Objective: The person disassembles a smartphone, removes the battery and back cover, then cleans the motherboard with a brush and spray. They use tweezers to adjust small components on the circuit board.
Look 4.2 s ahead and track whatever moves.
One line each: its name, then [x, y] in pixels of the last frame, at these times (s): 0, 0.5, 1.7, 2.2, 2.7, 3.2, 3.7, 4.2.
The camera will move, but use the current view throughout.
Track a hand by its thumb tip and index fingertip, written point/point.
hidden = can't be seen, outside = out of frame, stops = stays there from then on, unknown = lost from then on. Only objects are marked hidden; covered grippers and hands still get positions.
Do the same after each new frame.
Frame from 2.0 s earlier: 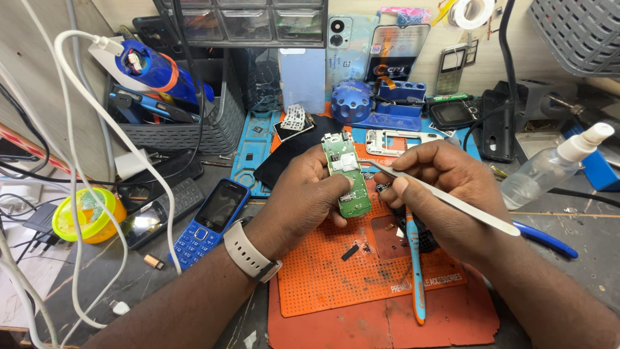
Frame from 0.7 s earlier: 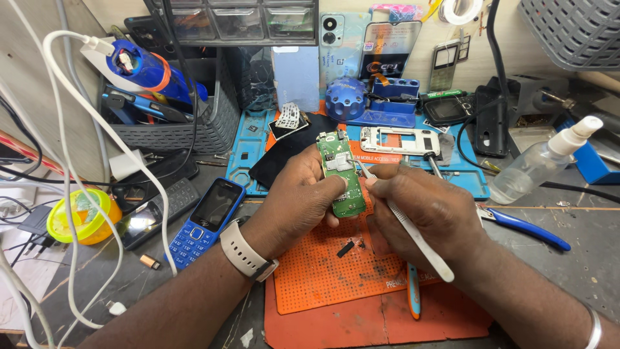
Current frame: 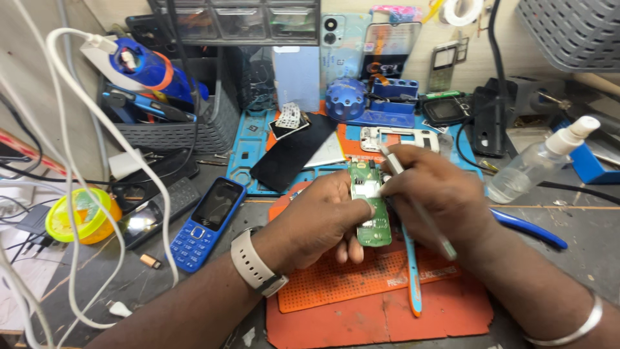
green phone circuit board: [370, 202] [351, 181] [357, 173] [361, 175] [357, 178] [358, 178] [356, 175] [362, 180]
silver metal tweezers: [417, 204] [462, 191] [411, 205] [418, 210] [387, 179] [391, 178] [415, 155] [390, 174]
left hand: [369, 207]/[376, 198] [353, 188]/[363, 176] [361, 183]/[368, 163] [364, 187]/[366, 175] [359, 190]/[372, 168] [358, 188]/[371, 173] [360, 180]/[367, 171] [364, 187]/[372, 175]
right hand: [388, 191]/[385, 184] [408, 167]/[404, 160] [399, 177]/[392, 197] [405, 179]/[389, 196] [389, 187]/[382, 200] [394, 186]/[402, 189] [418, 166]/[414, 174] [395, 186]/[387, 204]

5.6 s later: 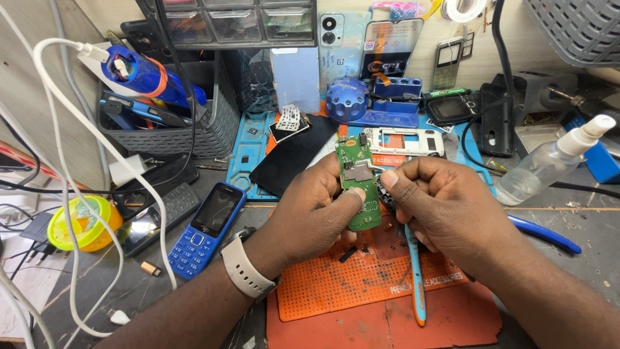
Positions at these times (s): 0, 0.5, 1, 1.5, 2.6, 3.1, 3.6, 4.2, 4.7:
green phone circuit board: [357, 181] [360, 182] [350, 188] [356, 184] [352, 184] [352, 188] [353, 191] [352, 193] [347, 200]
silver metal tweezers: [380, 170] [384, 173] [387, 172] [389, 172] [411, 232] [372, 181] [374, 181] [376, 180] [371, 186]
left hand: [360, 193]/[372, 171] [360, 193]/[373, 173] [340, 154]/[360, 164] [344, 156]/[358, 166] [343, 154]/[355, 165] [344, 155]/[355, 167] [345, 156]/[354, 172] [341, 156]/[352, 175] [333, 151]/[353, 163]
right hand: [388, 179]/[389, 199] [386, 186]/[396, 190] [376, 198]/[387, 199] [387, 186]/[389, 209] [391, 184]/[378, 221] [385, 178]/[374, 214] [374, 192]/[376, 198] [375, 197]/[380, 198] [374, 201]/[380, 193]

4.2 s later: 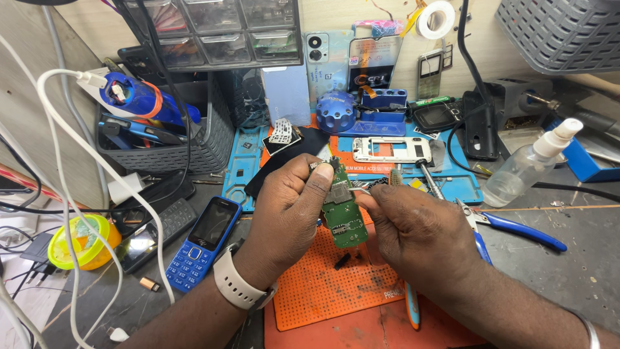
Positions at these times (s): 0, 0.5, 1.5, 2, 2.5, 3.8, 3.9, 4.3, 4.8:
green phone circuit board: [341, 203] [337, 210] [332, 195] [325, 191] [316, 187] [327, 198] [328, 200] [334, 201] [336, 216]
silver metal tweezers: [362, 190] [359, 195] [362, 198] [366, 200] [370, 192] [357, 197] [353, 200] [353, 209] [355, 218]
left hand: [328, 168]/[341, 185] [321, 164]/[341, 174] [316, 159]/[331, 174] [302, 152]/[324, 166] [301, 150]/[316, 167] [327, 167]/[335, 176] [327, 166]/[336, 176] [335, 175]/[340, 184] [337, 182]/[347, 190]
right hand: [362, 206]/[368, 207] [362, 209]/[368, 202] [363, 214]/[363, 196] [361, 216]/[351, 208] [361, 204]/[366, 196] [378, 213]/[371, 200] [376, 222]/[369, 201] [366, 223]/[377, 223] [361, 227]/[377, 247]

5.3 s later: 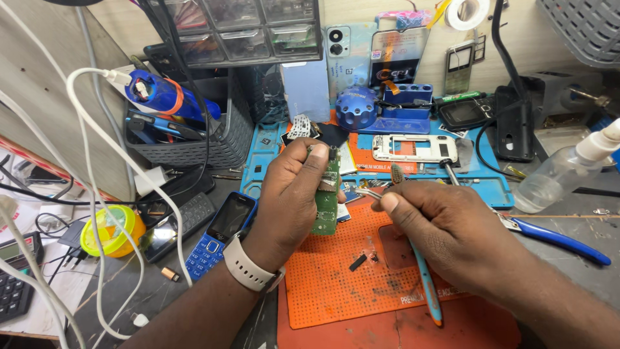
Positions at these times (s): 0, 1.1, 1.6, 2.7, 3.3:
green phone circuit board: [327, 191] [353, 206] [354, 202] [349, 207] [357, 214]
silver metal tweezers: [373, 195] [379, 213] [379, 210] [376, 212] [372, 228]
left hand: [321, 146]/[336, 158] [356, 174]/[367, 178] [356, 173]/[366, 179] [331, 168]/[367, 185] [362, 191]/[359, 211]
right hand: [383, 203]/[399, 228] [389, 226]/[389, 218] [389, 222]/[402, 224] [388, 223]/[398, 229] [383, 241]/[397, 246]

